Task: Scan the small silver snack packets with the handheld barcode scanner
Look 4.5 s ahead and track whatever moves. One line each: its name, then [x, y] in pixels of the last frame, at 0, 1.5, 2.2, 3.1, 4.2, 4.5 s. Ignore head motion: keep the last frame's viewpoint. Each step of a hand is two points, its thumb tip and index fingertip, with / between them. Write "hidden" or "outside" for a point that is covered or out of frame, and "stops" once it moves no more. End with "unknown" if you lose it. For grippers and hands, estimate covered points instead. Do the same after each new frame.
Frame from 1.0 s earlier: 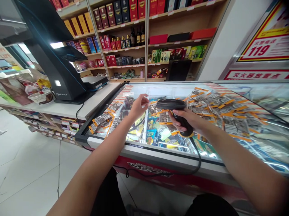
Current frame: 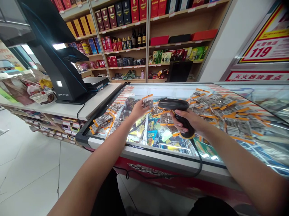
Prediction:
silver snack packet with orange edges: [148, 102] [154, 107] [154, 107] [154, 107] hidden hidden
silver snack packet with orange edges: hidden [113, 111] [143, 99] [141, 104] [148, 110] [148, 110]
silver snack packet with orange edges: hidden hidden hidden hidden [123, 123] [125, 117]
left hand: [149, 107]/[148, 105] [124, 110]/[122, 106] [144, 103]/[142, 104] [142, 106]/[135, 98] [119, 126]/[121, 122] unknown

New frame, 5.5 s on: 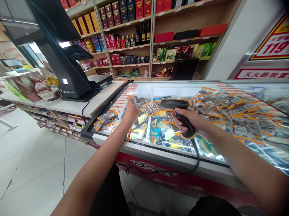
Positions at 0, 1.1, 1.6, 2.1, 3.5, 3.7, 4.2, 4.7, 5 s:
silver snack packet with orange edges: [135, 102] [147, 109] hidden hidden hidden hidden hidden hidden hidden
silver snack packet with orange edges: hidden [123, 132] [147, 101] [150, 104] [151, 113] stops
silver snack packet with orange edges: hidden hidden hidden hidden [108, 116] [112, 116] [124, 106] [149, 97] [148, 98]
left hand: [139, 108]/[130, 97] [118, 133]/[123, 127] [148, 103]/[141, 105] [150, 110]/[146, 107] [134, 108]/[128, 101] [111, 115]/[109, 113] [122, 107]/[119, 105] [150, 101]/[142, 100] [150, 102]/[142, 100]

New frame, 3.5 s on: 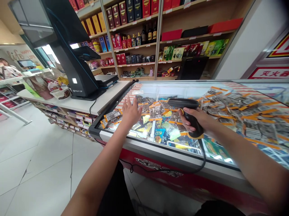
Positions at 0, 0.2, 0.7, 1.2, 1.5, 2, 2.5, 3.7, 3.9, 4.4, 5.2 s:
silver snack packet with orange edges: [114, 115] [117, 114] [129, 105] [155, 97] [154, 98] [154, 108] hidden hidden hidden hidden hidden
silver snack packet with orange edges: hidden hidden hidden [110, 118] [110, 118] [110, 118] [114, 117] [151, 99] [149, 101] [147, 106] hidden
silver snack packet with orange edges: hidden hidden hidden [120, 115] [120, 115] [120, 115] [120, 115] [120, 115] [120, 115] [118, 115] [152, 101]
left hand: [140, 107]/[133, 100] [117, 113]/[115, 111] [127, 106]/[125, 104] [155, 101]/[148, 99] [155, 102]/[148, 100] [151, 107]/[151, 103] [109, 117]/[110, 116] [148, 96]/[145, 98] [147, 98]/[143, 93] [119, 114]/[118, 112] [154, 95]/[151, 94]

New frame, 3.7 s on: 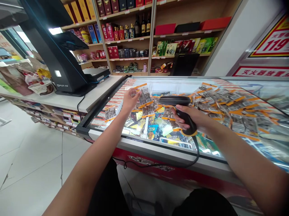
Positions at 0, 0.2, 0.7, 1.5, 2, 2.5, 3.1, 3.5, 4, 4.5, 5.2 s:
black handheld barcode scanner: [180, 108] [179, 108] [179, 109] [180, 110] [177, 112] [162, 113] [201, 104] [218, 100] [153, 112] [152, 121] [152, 121]
silver snack packet with orange edges: [144, 95] [143, 97] [140, 102] hidden hidden hidden hidden hidden hidden hidden hidden
silver snack packet with orange edges: [111, 112] [111, 112] [110, 112] [145, 97] [146, 98] [138, 103] hidden hidden hidden hidden hidden
left hand: [141, 92]/[138, 94] [140, 94]/[136, 89] [111, 111]/[109, 109] [147, 91]/[144, 90] [147, 93]/[144, 91] [130, 105]/[124, 97] [175, 104]/[161, 95] [193, 102]/[176, 93] [134, 103]/[135, 95] [143, 111]/[130, 87] [143, 121]/[142, 122]
right hand: [171, 106]/[175, 113] [172, 105]/[175, 112] [170, 106]/[174, 113] [171, 109]/[173, 116] [170, 110]/[172, 117] [164, 120]/[162, 119] [201, 105]/[192, 107] [218, 96]/[204, 100] [152, 121]/[156, 122] [164, 111]/[172, 90] [178, 118]/[179, 113]

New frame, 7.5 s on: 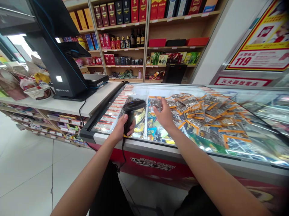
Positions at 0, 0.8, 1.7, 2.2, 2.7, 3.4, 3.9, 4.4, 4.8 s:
black handheld barcode scanner: [131, 112] [96, 110] [103, 112] [105, 112] [126, 114] [135, 118] [132, 117] [106, 107] [110, 110]
silver snack packet with orange edges: [156, 103] [137, 114] [126, 111] hidden hidden hidden hidden hidden hidden
silver snack packet with orange edges: hidden hidden hidden [155, 105] [153, 106] [153, 103] [153, 104] [142, 111] [129, 114]
left hand: [129, 113]/[132, 121] [91, 106]/[101, 111] [103, 110]/[105, 121] [104, 112]/[106, 124] [126, 116]/[126, 123] [131, 121]/[132, 125] [128, 118]/[130, 126] [102, 101]/[108, 110] [108, 104]/[111, 115]
right hand: [153, 106]/[157, 97] [137, 118]/[138, 115] [132, 115]/[128, 110] [154, 109]/[155, 104] [153, 111]/[155, 104] [147, 102]/[150, 104] [149, 102]/[150, 104] [141, 108]/[144, 106] [147, 104]/[147, 103]

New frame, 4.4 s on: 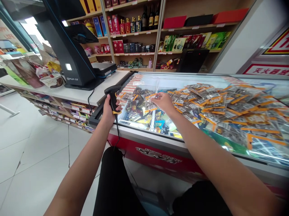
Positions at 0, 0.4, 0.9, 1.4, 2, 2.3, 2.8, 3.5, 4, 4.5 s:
black handheld barcode scanner: [113, 96] [117, 99] [124, 100] [137, 108] [130, 102] [117, 98] [118, 98] [122, 99] [124, 99] [129, 102]
silver snack packet with orange edges: [151, 102] [137, 104] hidden hidden hidden hidden hidden hidden hidden hidden
silver snack packet with orange edges: hidden hidden [171, 98] [161, 93] [159, 94] [136, 104] [132, 105] hidden hidden hidden
silver snack packet with orange edges: hidden hidden hidden hidden hidden hidden hidden [155, 100] [157, 92] [150, 97]
left hand: [110, 90]/[115, 100] [116, 93]/[118, 104] [123, 97]/[125, 108] [133, 111]/[131, 116] [127, 103]/[127, 112] [115, 93]/[118, 106] [117, 94]/[119, 106] [121, 97]/[123, 107] [123, 100]/[124, 110] [127, 104]/[127, 112]
right hand: [150, 99]/[154, 97] [157, 95]/[157, 93] [167, 103]/[177, 88] [162, 85]/[163, 84] [161, 88]/[163, 88] [154, 99]/[154, 99] [132, 111]/[127, 102] [152, 105]/[153, 99] [152, 98]/[155, 94] unknown

